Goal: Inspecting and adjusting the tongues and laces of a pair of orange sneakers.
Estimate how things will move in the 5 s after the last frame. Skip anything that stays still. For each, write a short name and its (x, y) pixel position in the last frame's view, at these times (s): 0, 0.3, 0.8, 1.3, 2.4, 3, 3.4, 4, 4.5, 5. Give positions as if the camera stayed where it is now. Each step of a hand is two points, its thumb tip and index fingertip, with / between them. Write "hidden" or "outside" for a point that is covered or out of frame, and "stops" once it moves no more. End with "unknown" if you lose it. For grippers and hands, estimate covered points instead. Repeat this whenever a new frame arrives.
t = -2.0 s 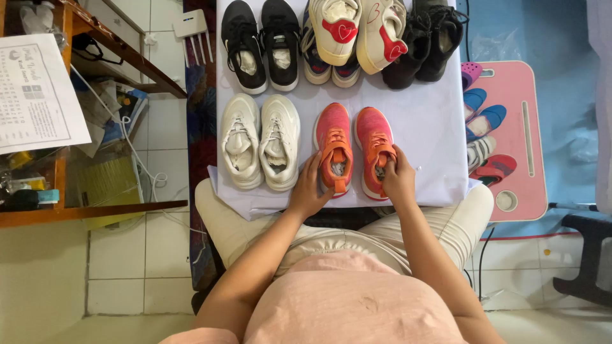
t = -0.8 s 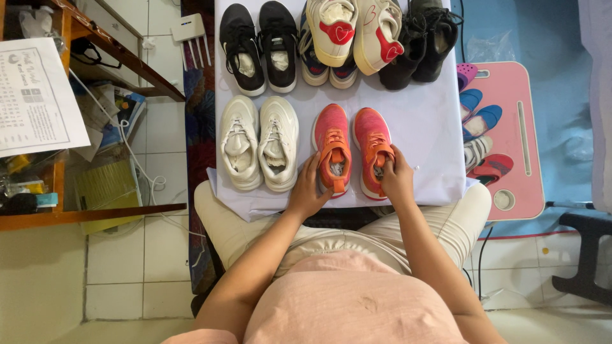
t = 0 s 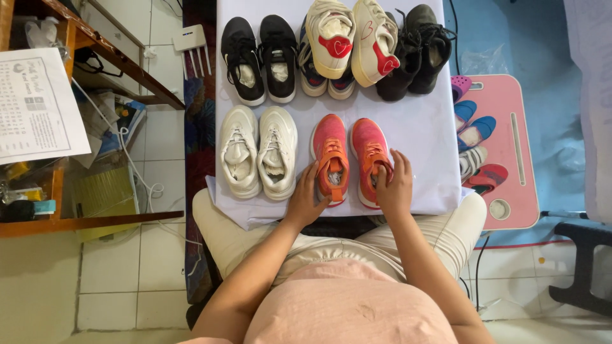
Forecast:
left hand: (333, 197)/(317, 163) (332, 195)/(317, 163) (332, 194)/(318, 162) (332, 194)/(317, 162) (332, 168)/(332, 143) (331, 168)/(330, 152) stops
right hand: (382, 169)/(390, 150) (377, 167)/(378, 153) (377, 167)/(378, 154) (380, 169)/(377, 153) (381, 172)/(376, 151) (381, 173)/(376, 152) (382, 174)/(376, 150) (378, 172)/(376, 151) (374, 176)/(375, 148) (338, 173)/(343, 155)

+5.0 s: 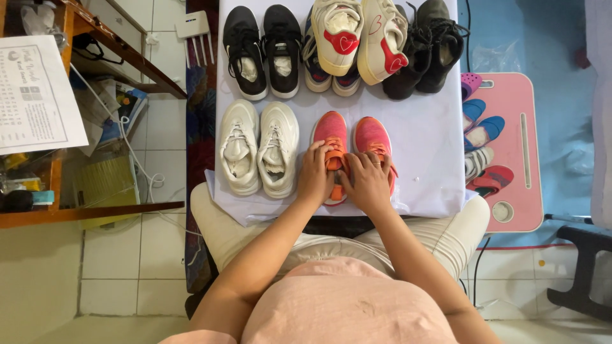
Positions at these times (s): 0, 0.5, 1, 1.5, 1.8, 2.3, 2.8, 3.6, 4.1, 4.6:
left hand: (330, 169)/(332, 149) (330, 169)/(316, 139) (328, 171)/(316, 144) (327, 174)/(314, 145) (329, 173)/(315, 146) (328, 178)/(317, 148) (329, 179)/(326, 146) (333, 185)/(327, 146) (336, 190)/(330, 179) (337, 176)/(345, 172)
right hand: (340, 173)/(346, 154) (341, 173)/(348, 152) (342, 174)/(346, 153) (339, 179)/(348, 146) (339, 180)/(348, 146) (339, 184)/(350, 144) (344, 187)/(363, 138) (346, 190)/(362, 139) (346, 187)/(363, 137) (351, 179)/(370, 136)

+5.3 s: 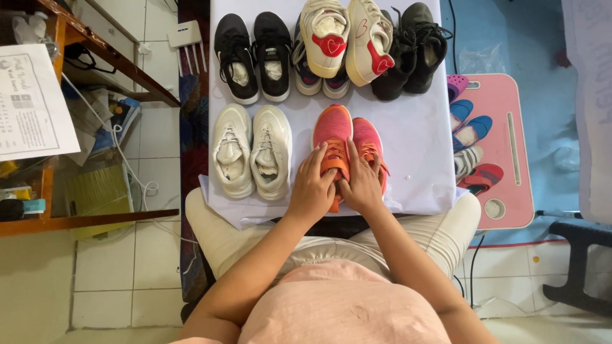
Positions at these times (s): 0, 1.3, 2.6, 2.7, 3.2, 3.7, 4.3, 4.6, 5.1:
left hand: (333, 179)/(335, 172) (329, 164)/(320, 151) (321, 157)/(322, 156) (323, 159)/(323, 159) (325, 164)/(329, 154) (326, 169)/(326, 159) stops

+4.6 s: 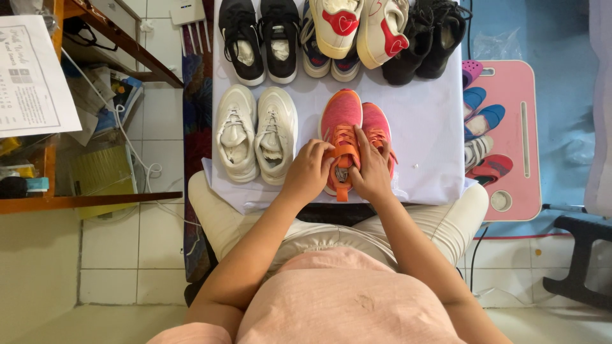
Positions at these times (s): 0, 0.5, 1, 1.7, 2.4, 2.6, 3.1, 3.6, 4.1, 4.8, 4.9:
orange and pink sneaker: (343, 140) (344, 141) (342, 142) (351, 130) (351, 130) (352, 129) (348, 127) (343, 129) (345, 131) (341, 138) (341, 139)
left hand: (332, 160)/(332, 150) (334, 160)/(335, 149) (334, 160)/(332, 150) (333, 154)/(333, 143) (339, 149)/(341, 142) (347, 161)/(347, 145) (348, 149)/(350, 154) (350, 151)/(351, 153) (341, 151)/(345, 153) (335, 161)/(333, 136) (339, 174)/(325, 138)
right hand: (351, 168)/(357, 125) (352, 167)/(359, 126) (351, 169)/(356, 126) (357, 163)/(368, 122) (356, 161)/(369, 121) (357, 158)/(370, 120) (349, 163)/(364, 117) (352, 161)/(358, 120) (351, 163)/(362, 119) (351, 163)/(358, 124) (351, 164)/(357, 124)

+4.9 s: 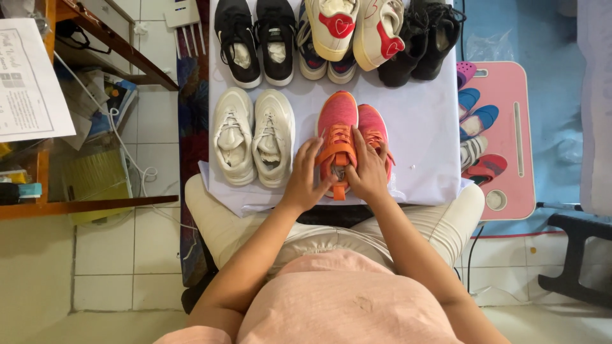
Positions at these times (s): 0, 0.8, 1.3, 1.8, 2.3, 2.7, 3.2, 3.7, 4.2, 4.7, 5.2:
left hand: (336, 175)/(322, 140) (333, 193)/(326, 154) stops
right hand: (348, 166)/(354, 126) (338, 164)/(343, 144) (345, 158)/(345, 149) (345, 159)/(346, 150) (346, 158)/(346, 149) (346, 159)/(346, 151) (377, 155)/(370, 147) (380, 159)/(383, 145) (381, 158)/(386, 150) stops

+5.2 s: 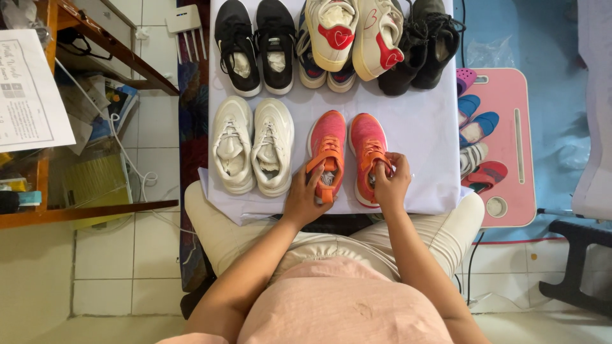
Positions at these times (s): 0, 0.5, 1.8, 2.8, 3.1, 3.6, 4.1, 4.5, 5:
right hand: (380, 164)/(385, 157) (380, 165)/(386, 158) (377, 163)/(389, 163) (380, 163)/(394, 162) (380, 165)/(388, 170) (380, 162)/(388, 170) (381, 162)/(387, 168) (381, 162)/(387, 163) (383, 160)/(385, 162)

